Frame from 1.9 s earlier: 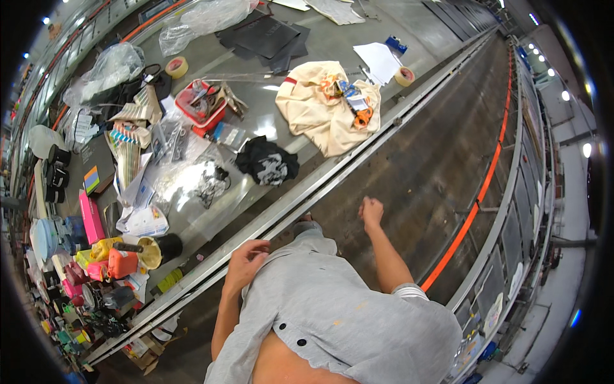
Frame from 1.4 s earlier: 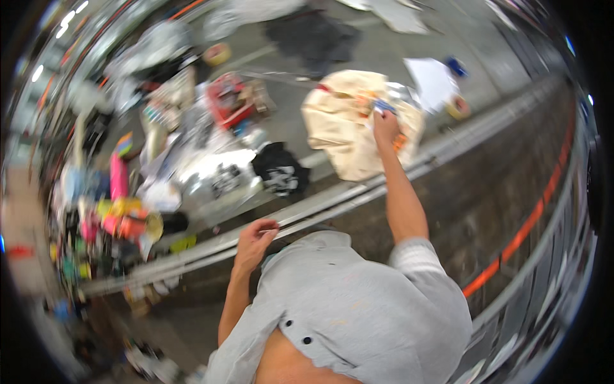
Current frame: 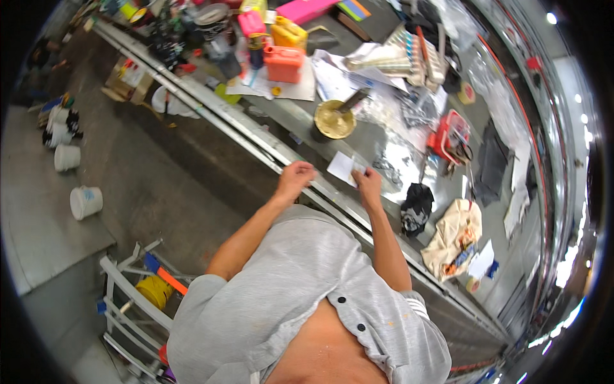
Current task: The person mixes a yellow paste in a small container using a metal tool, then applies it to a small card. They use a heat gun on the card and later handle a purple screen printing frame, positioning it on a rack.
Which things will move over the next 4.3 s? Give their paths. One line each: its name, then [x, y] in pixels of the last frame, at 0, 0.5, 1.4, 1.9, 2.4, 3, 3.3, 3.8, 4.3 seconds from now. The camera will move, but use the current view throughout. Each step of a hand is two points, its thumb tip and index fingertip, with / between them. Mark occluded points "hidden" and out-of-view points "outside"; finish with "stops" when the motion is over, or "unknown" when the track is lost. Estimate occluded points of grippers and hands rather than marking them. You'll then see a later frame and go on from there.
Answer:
metal spatula with dark handle: [351, 103] [351, 103] [351, 103] [344, 98] [333, 92] [321, 101] [309, 101] stops
left hand: [316, 173]/[313, 169] [340, 190]/[345, 163] [360, 113]/[357, 102] [356, 86]/[349, 72] [343, 81]/[330, 68] [323, 87]/[313, 75] [343, 192]/[343, 185] [341, 202]/[349, 178] [343, 204]/[350, 179]
right hand: [356, 172]/[357, 177] [362, 162]/[361, 165] [396, 159]/[393, 162] [335, 162]/[335, 156] [328, 146]/[327, 140] [382, 169]/[381, 159] [365, 181]/[369, 168] [357, 185]/[358, 176] [348, 185]/[354, 177]

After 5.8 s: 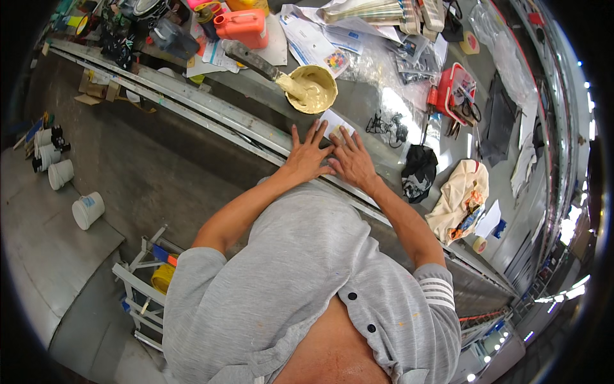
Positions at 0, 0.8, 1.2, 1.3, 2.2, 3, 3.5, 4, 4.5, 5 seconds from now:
small white paper card: [335, 125] [334, 134] [324, 130] [321, 129] [221, 168] [103, 206] [71, 208] [65, 209] [69, 239] [89, 269]
left hand: [333, 172]/[337, 144] [325, 167]/[332, 147] [307, 126]/[300, 131] [309, 123]/[301, 127] [212, 181]/[209, 170] [106, 215]/[105, 209] [77, 215]/[77, 213] [69, 217]/[70, 214] [73, 243]/[73, 241] [93, 272]/[94, 270]
right hand: [334, 157]/[338, 144] [394, 166]/[394, 157] [397, 187]/[390, 183] [393, 188]/[386, 186] [333, 168]/[329, 169] [156, 128]/[159, 122] [138, 55]/[134, 48] [168, 41]/[169, 38] [139, 52]/[143, 43] [96, 176]/[105, 172]

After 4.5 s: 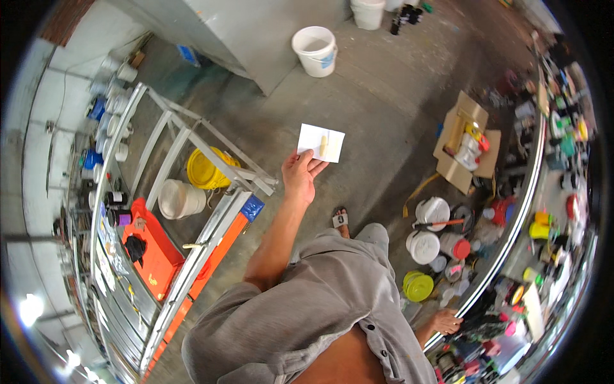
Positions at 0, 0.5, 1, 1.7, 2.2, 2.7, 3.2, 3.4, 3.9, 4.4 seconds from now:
small white paper card: [321, 143] [248, 116] [219, 96] [162, 67] [141, 70] [116, 88] [145, 105] [157, 112] [133, 150] [105, 194]
left hand: [310, 151]/[312, 145] [241, 124]/[244, 123] [214, 103]/[218, 102] [159, 71]/[162, 72] [142, 75]/[143, 76] [118, 90]/[119, 91] [148, 123]/[150, 124] [157, 110]/[160, 112] [133, 148]/[135, 149] [105, 193]/[107, 194]
right hand: [456, 309]/[458, 316] [375, 156]/[373, 164] [237, 77]/[241, 90] [172, 63]/[173, 67] [147, 58]/[150, 62] [167, 64]/[170, 63] [136, 94]/[138, 93] [126, 109]/[128, 108] [108, 150]/[110, 150] [107, 160]/[111, 158]

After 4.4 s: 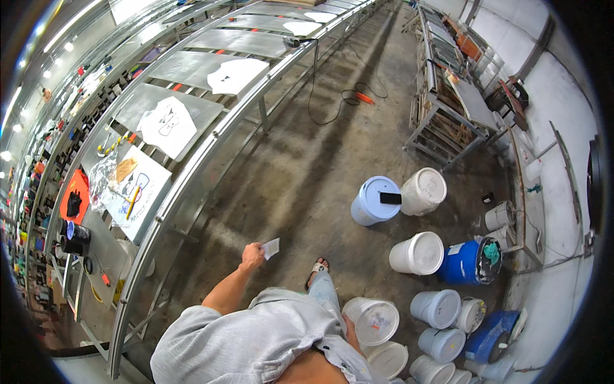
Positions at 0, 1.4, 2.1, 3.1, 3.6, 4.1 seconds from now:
small white paper card: [271, 248] [299, 69] [278, 62] stops
black heat gun (hair dryer): [293, 42] [293, 42] [292, 44] [286, 33] stops
left hand: [260, 251]/[260, 249] [296, 76]/[298, 78] [280, 68]/[280, 69] stops
right hand: [342, 312]/[335, 316] [354, 109]/[355, 113] [305, 53]/[300, 49] [301, 44]/[299, 45] stops

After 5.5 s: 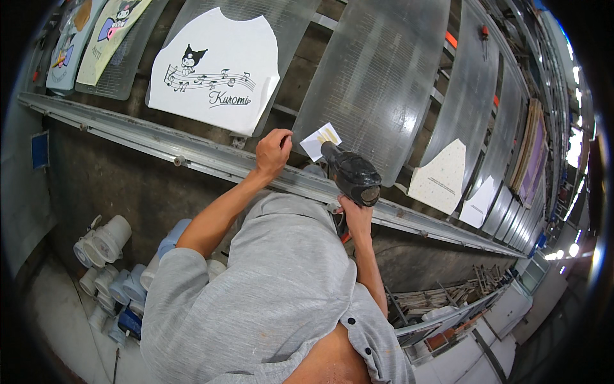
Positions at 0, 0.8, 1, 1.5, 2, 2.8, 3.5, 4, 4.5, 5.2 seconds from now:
black heat gun (hair dryer): [353, 175] [353, 183] [353, 182] [352, 180] [352, 176] [345, 173] [342, 167] [354, 172] [342, 168] [352, 164]
left hand: [290, 137]/[290, 133] [285, 130]/[286, 125] [285, 128]/[286, 124] [287, 129]/[288, 124] [311, 166]/[311, 169] [310, 164]/[311, 169] [302, 162]/[302, 163] [313, 163]/[312, 166] [309, 161]/[309, 162] [318, 159]/[316, 160]
right hand: [342, 197]/[343, 192] [341, 204]/[342, 199] [339, 204]/[340, 200] [340, 202]/[341, 198] [338, 198]/[342, 191] [329, 198]/[334, 195] [328, 188]/[331, 177] [339, 195]/[341, 189] [330, 189]/[332, 186] [341, 187]/[341, 181]

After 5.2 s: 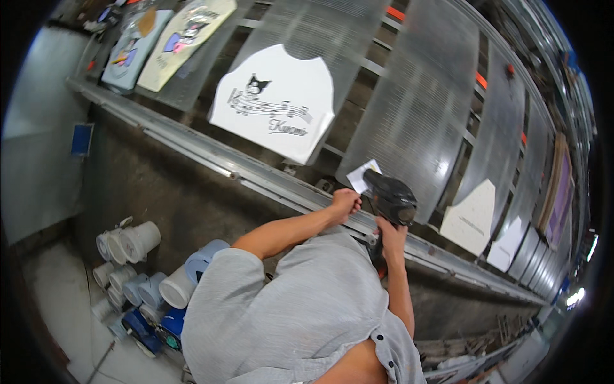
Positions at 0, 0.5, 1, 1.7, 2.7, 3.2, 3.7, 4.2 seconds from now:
small white paper card: [362, 176] [364, 175] [309, 204] [148, 219] [108, 145] [102, 127] [105, 164] hidden
black heat gun (hair dryer): [391, 198] [407, 200] [404, 177] [387, 191] [387, 191] [387, 191] [387, 191] hidden
left hand: [360, 194]/[358, 196] [358, 186]/[359, 189] [305, 216]/[307, 213] [161, 220]/[162, 220] [135, 199]/[136, 199] [103, 129]/[104, 129] [106, 161]/[110, 160] [34, 104]/[33, 99]
right hand: [380, 219]/[380, 214] [396, 216]/[396, 212] [397, 192]/[408, 188] [318, 156]/[339, 147] [311, 47]/[337, 52] [198, 263]/[261, 296] [215, 180]/[263, 185] [146, 15]/[152, 20]

